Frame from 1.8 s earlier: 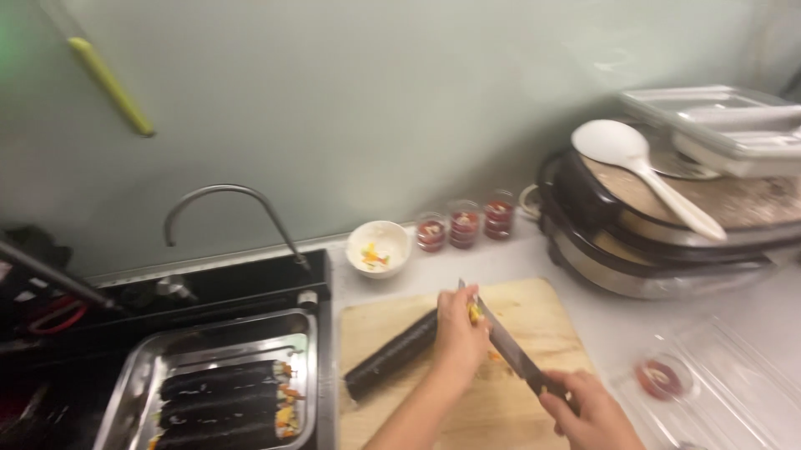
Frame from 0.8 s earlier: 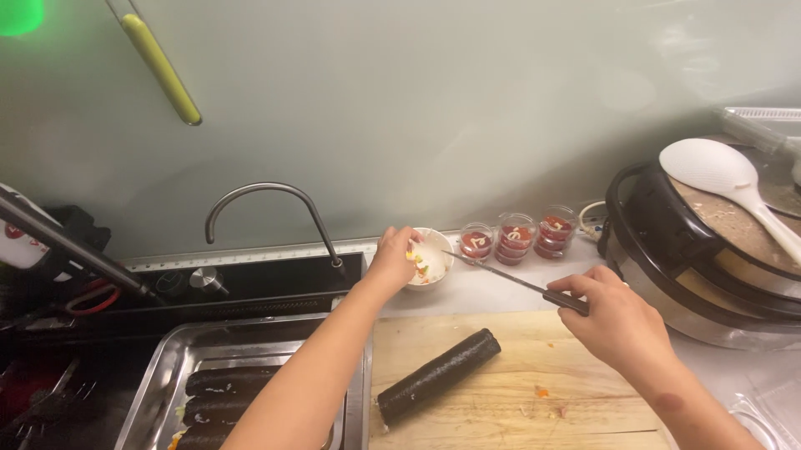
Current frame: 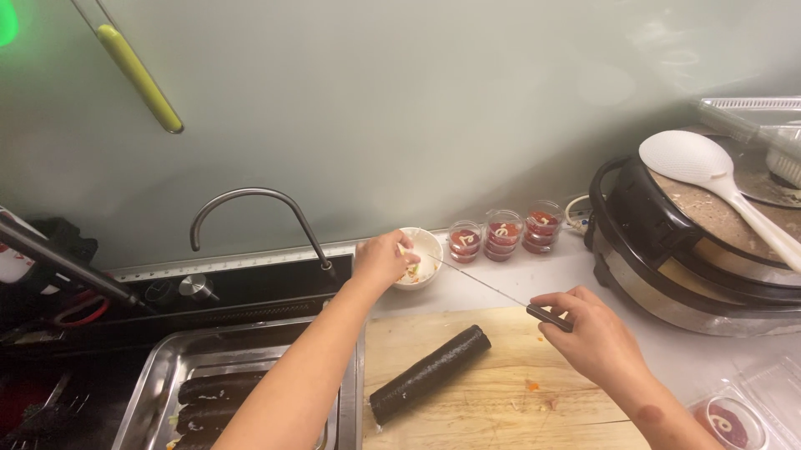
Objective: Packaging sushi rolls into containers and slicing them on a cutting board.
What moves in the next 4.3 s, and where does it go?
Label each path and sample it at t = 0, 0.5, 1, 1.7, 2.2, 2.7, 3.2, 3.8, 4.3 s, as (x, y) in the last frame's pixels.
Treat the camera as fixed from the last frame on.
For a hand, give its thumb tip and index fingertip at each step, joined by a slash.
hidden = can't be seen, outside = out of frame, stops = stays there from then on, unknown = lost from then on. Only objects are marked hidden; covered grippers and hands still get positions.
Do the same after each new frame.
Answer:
black-handled kitchen knife: (503, 296) (522, 307) (519, 312) (534, 324) (541, 330) (538, 337) (559, 340) (569, 348) (597, 374)
left hand: (416, 264)/(410, 249) (404, 270)/(403, 256) (416, 259)/(407, 268) (417, 265)/(403, 268) (420, 253)/(406, 267) (423, 268)/(410, 277) (419, 266)/(405, 259) (418, 280)/(397, 253) (511, 373)/(514, 362)
right hand: (541, 327)/(535, 306) (551, 336)/(545, 315) (548, 343)/(545, 323) (565, 360)/(564, 338) (570, 366)/(568, 344) (568, 373)/(566, 350) (586, 378)/(585, 356) (600, 390)/(601, 368) (630, 420)/(628, 395)

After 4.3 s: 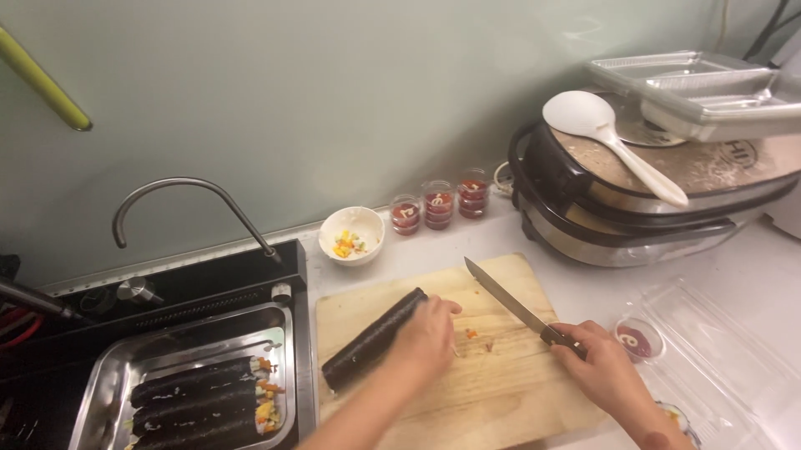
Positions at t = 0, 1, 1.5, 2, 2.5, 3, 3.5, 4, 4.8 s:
black-handled kitchen knife: (526, 315) (535, 370) (423, 252) (490, 261) (523, 309) (496, 323) (492, 320) (495, 327) (502, 350)
seaweed-wrapped sushi roll: (373, 339) (373, 339) (373, 339) (373, 339) (426, 321) (432, 323) stops
left hand: (449, 324)/(452, 314) (476, 328)/(471, 315) (355, 229)/(348, 230) (398, 292)/(383, 283) (457, 329)/(446, 290) (473, 332)/(458, 298) stops
right hand: (553, 348)/(552, 328) (570, 398)/(561, 386) (449, 274)/(448, 262) (513, 297)/(512, 290) (538, 356)/(539, 360) (513, 374)/(530, 373) (507, 366)/(522, 365) (508, 367)/(524, 370) (517, 393)/(539, 398)

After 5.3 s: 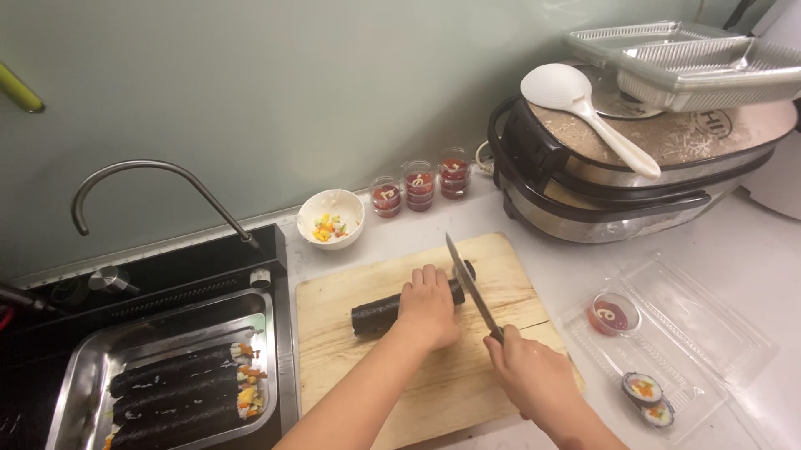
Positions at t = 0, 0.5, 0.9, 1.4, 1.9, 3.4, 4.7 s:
black-handled kitchen knife: (478, 300) (475, 316) (452, 283) (456, 298) (465, 316) (437, 283) (458, 304)
seaweed-wrapped sushi roll: (407, 306) (405, 305) (402, 306) (402, 308) (398, 317) (390, 302) (392, 308)
left hand: (454, 320)/(435, 277) (444, 311)/(432, 283) (445, 311)/(434, 281) (446, 308)/(435, 280) (443, 314)/(430, 282) (429, 302)/(418, 275) (434, 322)/(412, 262)
right hand: (485, 340)/(505, 354) (489, 362)/(510, 374) (460, 317)/(472, 336) (468, 338)/(485, 352) (476, 353)/(496, 369) (446, 320)/(462, 333) (469, 346)/(492, 366)

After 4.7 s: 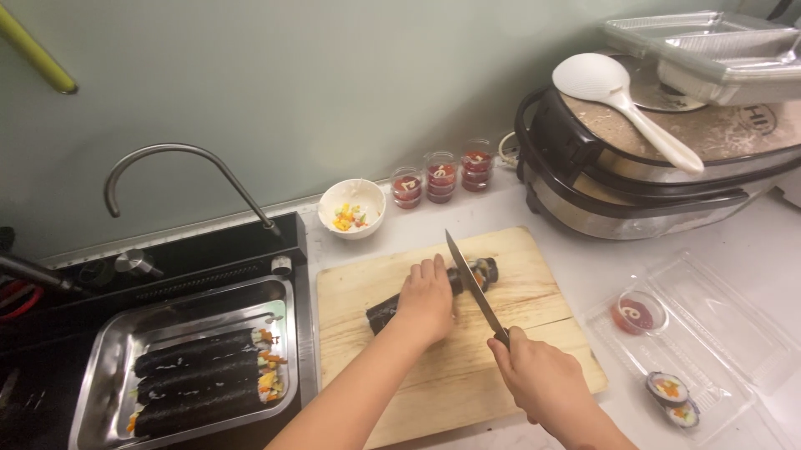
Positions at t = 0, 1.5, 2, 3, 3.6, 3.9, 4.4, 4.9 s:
black-handled kitchen knife: (481, 297) (464, 299) (471, 324) (456, 304) (443, 290) (436, 286) (432, 287) (448, 310)
seaweed-wrapped sushi roll: (413, 299) (409, 302) (409, 304) (403, 299) (399, 302) (397, 304) (396, 305) (396, 311)
left hand: (454, 314)/(433, 254) (439, 299)/(428, 274) (439, 304)/(427, 274) (432, 308)/(413, 278) (432, 307)/(415, 279) (426, 308)/(416, 280) (428, 309)/(414, 279) (435, 317)/(418, 289)
right hand: (492, 340)/(514, 361) (472, 329)/(486, 344) (484, 362)/(505, 367) (473, 350)/(498, 357) (455, 327)/(470, 345) (449, 321)/(464, 335) (447, 326)/(466, 335) (464, 349)/(484, 368)

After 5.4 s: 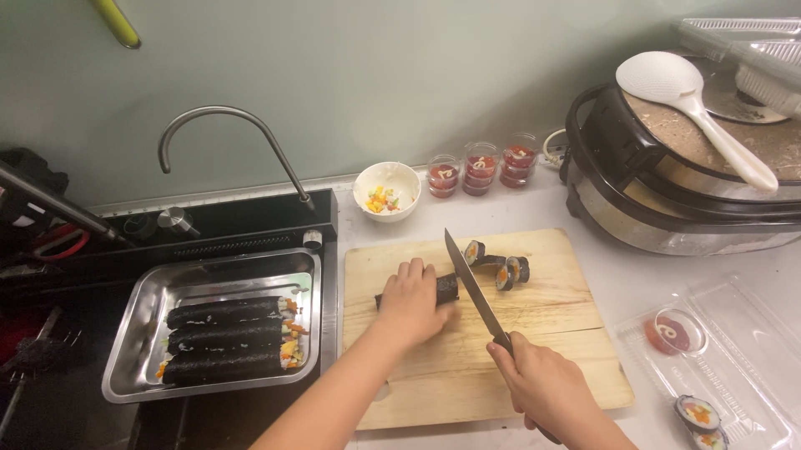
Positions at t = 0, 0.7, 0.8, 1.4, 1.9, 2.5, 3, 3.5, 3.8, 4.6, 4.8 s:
black-handled kitchen knife: (478, 297) (464, 290) (460, 291) (442, 270) (438, 268) (449, 293) (467, 330) (453, 300) (449, 300) (431, 274) (446, 303)
left hand: (450, 306)/(430, 271) (437, 303)/(422, 261) (441, 298)/(422, 266) (440, 297)/(424, 267) (439, 297)/(426, 267) (430, 288)/(426, 266) (427, 293)/(424, 265) (426, 301)/(416, 266) (421, 299)/(415, 271) (428, 305)/(416, 269) (423, 300)/(416, 270)
right hand: (489, 347)/(506, 365) (475, 338)/(494, 357) (472, 338)/(494, 355) (449, 309)/(468, 320) (446, 305)/(464, 316) (456, 331)/(475, 343) (477, 374)/(500, 381) (463, 346)/(485, 367) (458, 346)/(482, 360) (437, 307)/(451, 326) (451, 339)/(471, 351)

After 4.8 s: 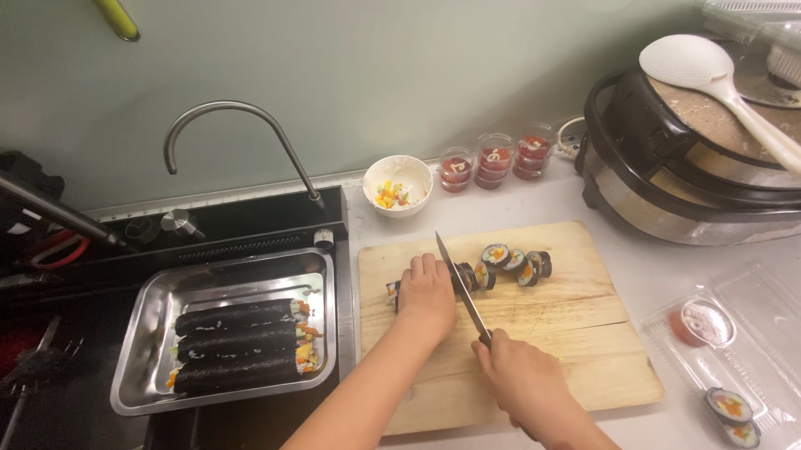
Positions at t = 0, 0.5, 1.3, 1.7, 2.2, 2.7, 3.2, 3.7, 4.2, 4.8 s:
black-handled kitchen knife: (468, 300) (482, 332) (469, 301) (450, 274) (448, 278) (452, 292) (467, 321) (470, 307) (454, 300) (451, 302)
left hand: (442, 297)/(434, 266) (441, 301)/(433, 266) (442, 303)/(428, 271) (443, 301)/(430, 271) (440, 298)/(430, 268) (436, 296)/(428, 266) (446, 304)/(429, 275) (433, 300)/(421, 269) stops
right hand: (475, 337)/(495, 349) (492, 372)/(515, 381) (480, 346)/(502, 369) (457, 312)/(470, 338) (455, 312)/(468, 333) (460, 332)/(479, 344) (480, 363)/(500, 386) (480, 356)/(501, 378) (466, 348)/(491, 357) (463, 343)/(484, 351)

